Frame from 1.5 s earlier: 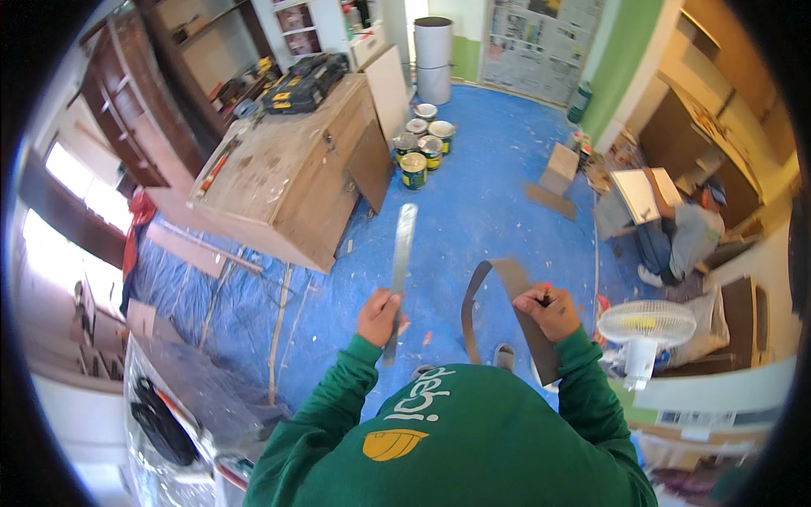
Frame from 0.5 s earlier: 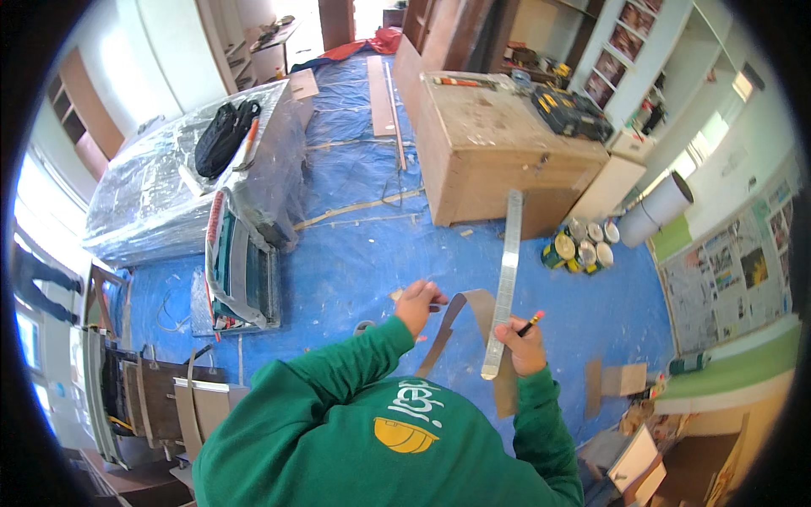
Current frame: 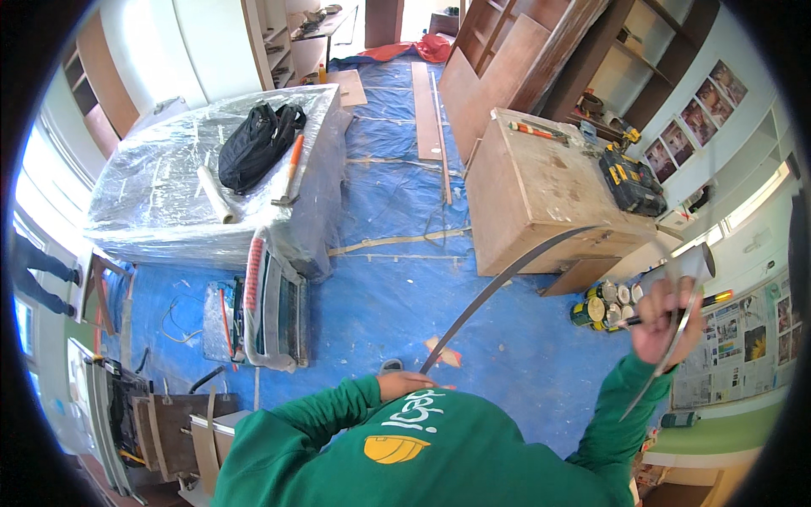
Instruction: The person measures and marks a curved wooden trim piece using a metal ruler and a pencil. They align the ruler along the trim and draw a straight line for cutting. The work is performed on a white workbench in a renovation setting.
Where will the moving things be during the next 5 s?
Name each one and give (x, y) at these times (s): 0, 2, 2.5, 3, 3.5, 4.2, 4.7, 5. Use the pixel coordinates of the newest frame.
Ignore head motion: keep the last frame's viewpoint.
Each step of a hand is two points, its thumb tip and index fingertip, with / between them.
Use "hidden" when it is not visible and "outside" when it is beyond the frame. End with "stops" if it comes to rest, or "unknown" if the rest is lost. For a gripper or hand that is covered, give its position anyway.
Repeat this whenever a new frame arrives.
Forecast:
long metal ruler: (681, 323) hidden hidden hidden outside (453, 8) outside outside
long brown flexible trim strip: (558, 238) hidden (439, 16) (399, 3) outside outside (382, 12) (380, 18)
black pencil with yellow and red end: (684, 311) hidden hidden hidden outside outside outside outside
left hand: (428, 379)/(435, 391) (395, 92)/(390, 96) (421, 53)/(421, 57) (395, 33)/(390, 32) (398, 25)/(393, 26) (393, 13)/(388, 13) (365, 22)/(355, 22) (360, 33)/(351, 30)

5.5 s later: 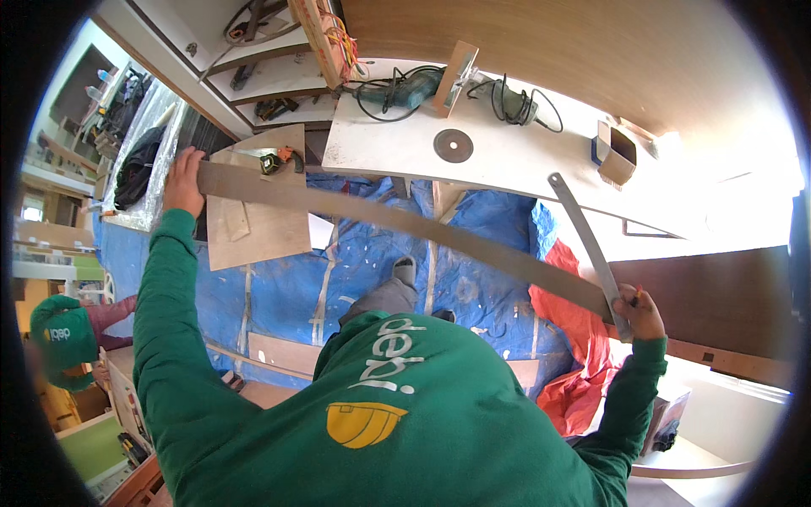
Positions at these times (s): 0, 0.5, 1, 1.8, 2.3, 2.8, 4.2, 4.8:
long metal ruler: (594, 251) (566, 183) (547, 174) (517, 177) (503, 174) (490, 156) outside outside
long brown flexible trim strip: (399, 221) (398, 146) (389, 151) (352, 114) (361, 118) (325, 121) (306, 103) (343, 91)
black pencil with yellow and red end: (635, 298) (617, 219) (590, 190) (570, 185) (558, 186) (557, 164) outside outside
small orange bottle with red cap: (259, 193) (259, 193) (259, 193) (259, 193) (259, 193) (259, 193) (241, 209) (247, 211)
left hand: (190, 183)/(200, 154) (224, 134)/(232, 110) (246, 150)/(232, 118) (459, 186)/(469, 191) (458, 166)/(461, 168) (386, 229)/(394, 231) (260, 207)/(251, 215) (262, 228)/(259, 234)
right hand: (617, 304)/(617, 301) (599, 226)/(598, 222) (578, 199)/(582, 203) (561, 197)/(560, 195) (549, 197)/(549, 196) (544, 181)/(553, 177) outside outside

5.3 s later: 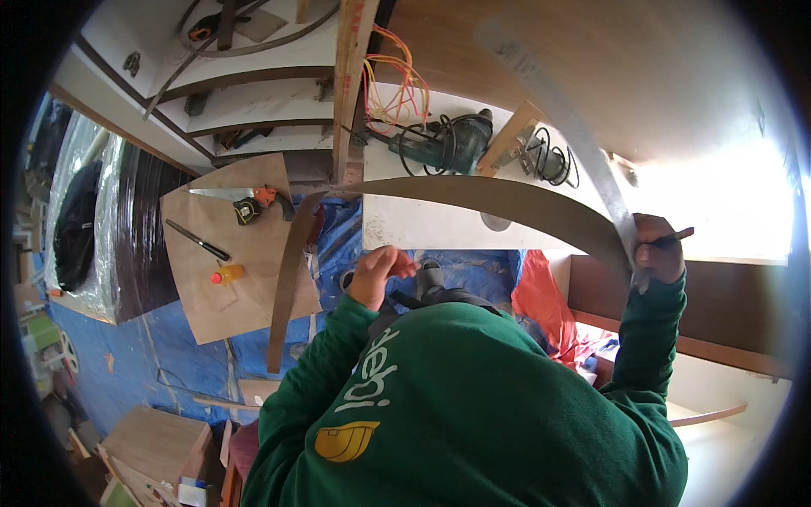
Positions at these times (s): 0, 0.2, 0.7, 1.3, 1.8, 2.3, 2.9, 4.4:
long metal ruler: (587, 152) (540, 184) (480, 213) (454, 201) (468, 196) (497, 190) (513, 212) (500, 218)
long brown flexible trim strip: (418, 188) (410, 185) (389, 175) (382, 173) (381, 169) (369, 204) (326, 213) (300, 238)
black pencil with yellow and red end: (672, 237) (628, 246) (538, 220) (502, 207) (511, 202) (539, 200) (555, 217) (542, 216)
left hand: (384, 246)/(404, 260) (443, 238)/(465, 239) (515, 265)/(515, 256) (487, 254)/(487, 258) (483, 246)/(484, 250) (490, 258)/(491, 260) (465, 239)/(468, 243) (464, 234)/(465, 238)
right hand: (642, 258)/(626, 237) (599, 269)/(591, 253) (528, 237)/(519, 232) (495, 221)/(483, 218) (505, 215)/(495, 214) (533, 210)/(519, 199) (546, 226)/(547, 227) (536, 225)/(541, 226)

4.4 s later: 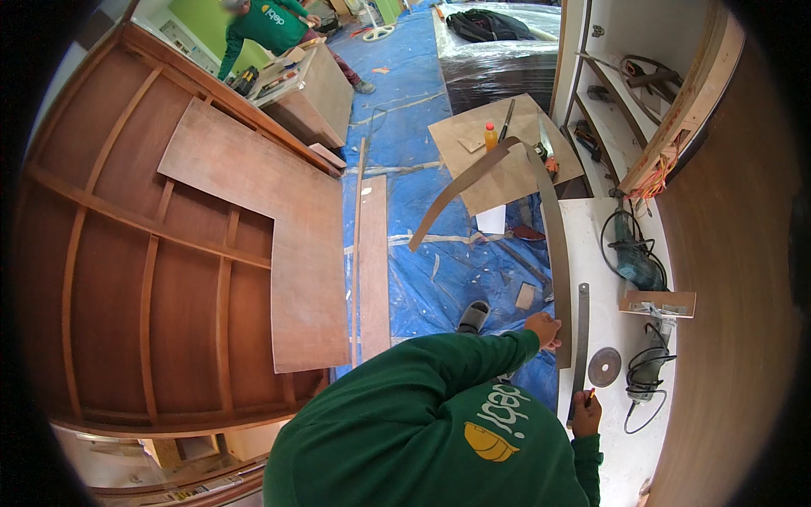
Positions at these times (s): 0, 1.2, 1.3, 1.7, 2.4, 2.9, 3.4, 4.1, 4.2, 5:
long metal ruler: (582, 349) (581, 298) (576, 296) (579, 297) (575, 305) (571, 301) (563, 299) stops
long brown flexible trim strip: (537, 167) (527, 239) (526, 237) (523, 234) (532, 194) (548, 198) (551, 207) (550, 210) stops
black pencil with yellow and red end: (589, 398) (595, 342) (591, 333) (594, 333) (589, 347) (591, 346) (583, 340) (590, 346) (580, 360) (569, 374)
left hand: (559, 321)/(554, 327) (561, 322)/(552, 329) (561, 322)/(551, 329) (558, 316)/(548, 319) (536, 217)/(532, 200) (546, 219)/(544, 200) (545, 216)/(539, 198) stops
right hand: (579, 393)/(577, 402) (580, 340)/(577, 346) (578, 333)/(575, 339) (579, 332)/(575, 339) (575, 342)/(569, 352) (574, 344)/(569, 355) (574, 339)/(574, 351) (580, 348)/(584, 346) (573, 361)/(580, 356) (564, 375)/(576, 368)

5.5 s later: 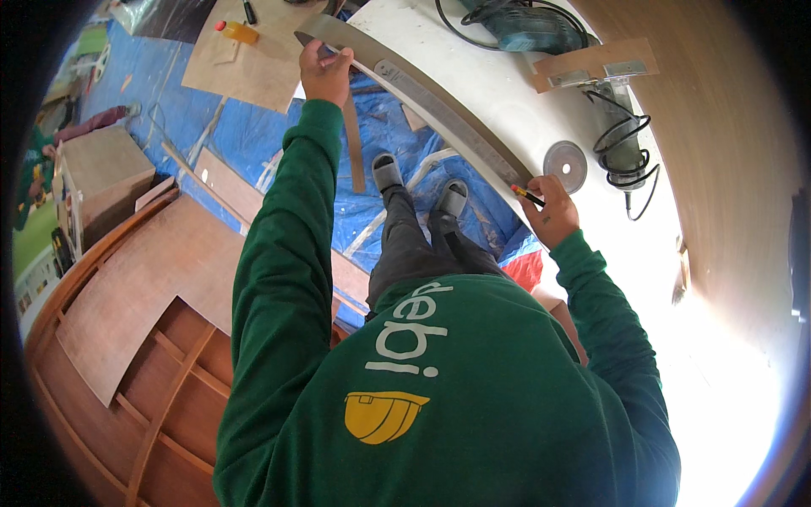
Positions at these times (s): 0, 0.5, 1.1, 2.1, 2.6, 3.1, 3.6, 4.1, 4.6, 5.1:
left hand: (351, 50)/(324, 40) (351, 51)/(324, 41) (351, 50)/(323, 41) (372, 72)/(390, 58) stops

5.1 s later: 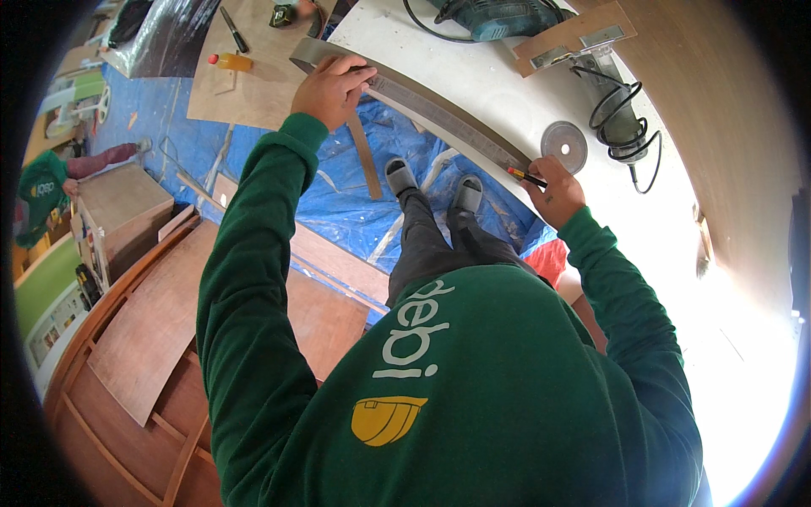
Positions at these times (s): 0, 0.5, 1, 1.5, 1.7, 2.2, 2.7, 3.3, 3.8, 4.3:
long metal ruler: (441, 117) (443, 118) (443, 117) (442, 118) (442, 118) (443, 115) (446, 120) (448, 122) (451, 128) (455, 126)
long brown flexible trim strip: (335, 49) (335, 52) (335, 52) (335, 52) (334, 52) (326, 52) (333, 53) (341, 58) (347, 61) (350, 62)
black pencil with yellow and red end: (528, 177) (527, 177) (527, 177) (528, 177) (528, 178) (531, 178) (528, 177) (524, 177) (521, 175) (544, 170)
left hand: (362, 84)/(373, 70) (361, 85)/(373, 70) (363, 85)/(371, 71) (351, 90)/(373, 70) (351, 90)/(372, 71) (374, 84)/(373, 71) (390, 87)/(371, 72) (391, 88)/(370, 85) (451, 125)/(369, 79) (448, 122)/(370, 77)
right hand: (526, 186)/(533, 171) (526, 185)/(533, 172) (526, 185)/(533, 172) (525, 186)/(533, 172) (526, 185)/(533, 172) (527, 185)/(533, 170) (526, 185)/(533, 172) (524, 185)/(531, 172) (521, 182)/(529, 169) (540, 175)/(543, 167)

